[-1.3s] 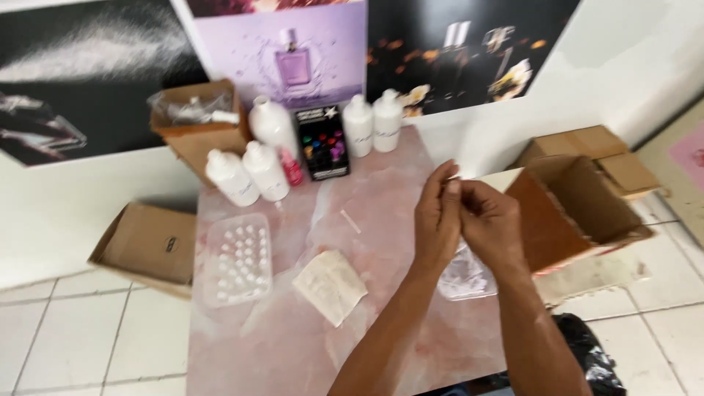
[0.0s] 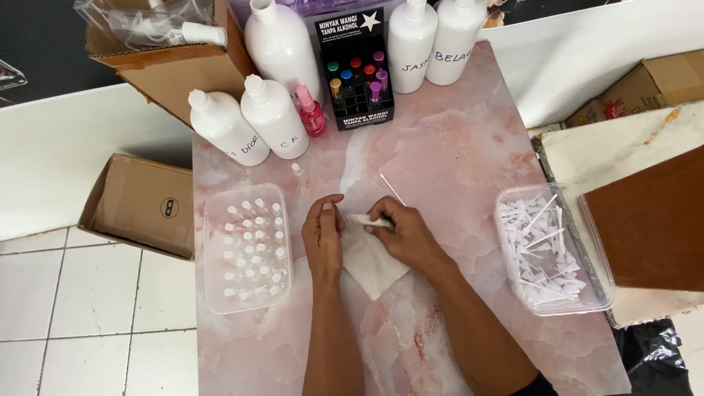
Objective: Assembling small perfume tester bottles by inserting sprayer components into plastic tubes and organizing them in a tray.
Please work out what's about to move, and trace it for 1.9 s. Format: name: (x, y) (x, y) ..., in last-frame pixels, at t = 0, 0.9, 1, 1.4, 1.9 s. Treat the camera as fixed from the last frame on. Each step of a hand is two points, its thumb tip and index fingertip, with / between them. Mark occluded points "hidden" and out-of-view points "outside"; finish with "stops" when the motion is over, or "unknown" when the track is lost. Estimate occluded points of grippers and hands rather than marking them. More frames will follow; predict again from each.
white paper tissue: (371, 256) (386, 249) (385, 242) (388, 242) (381, 239)
left hand: (328, 206)/(344, 199) (371, 220)/(368, 215) (365, 219)/(361, 210) (352, 219)/(357, 201) (361, 217)/(356, 196)
right hand: (368, 232)/(368, 219) (381, 224)/(381, 199) (386, 221)/(385, 189) (388, 216)/(388, 210) (393, 199)/(380, 207)

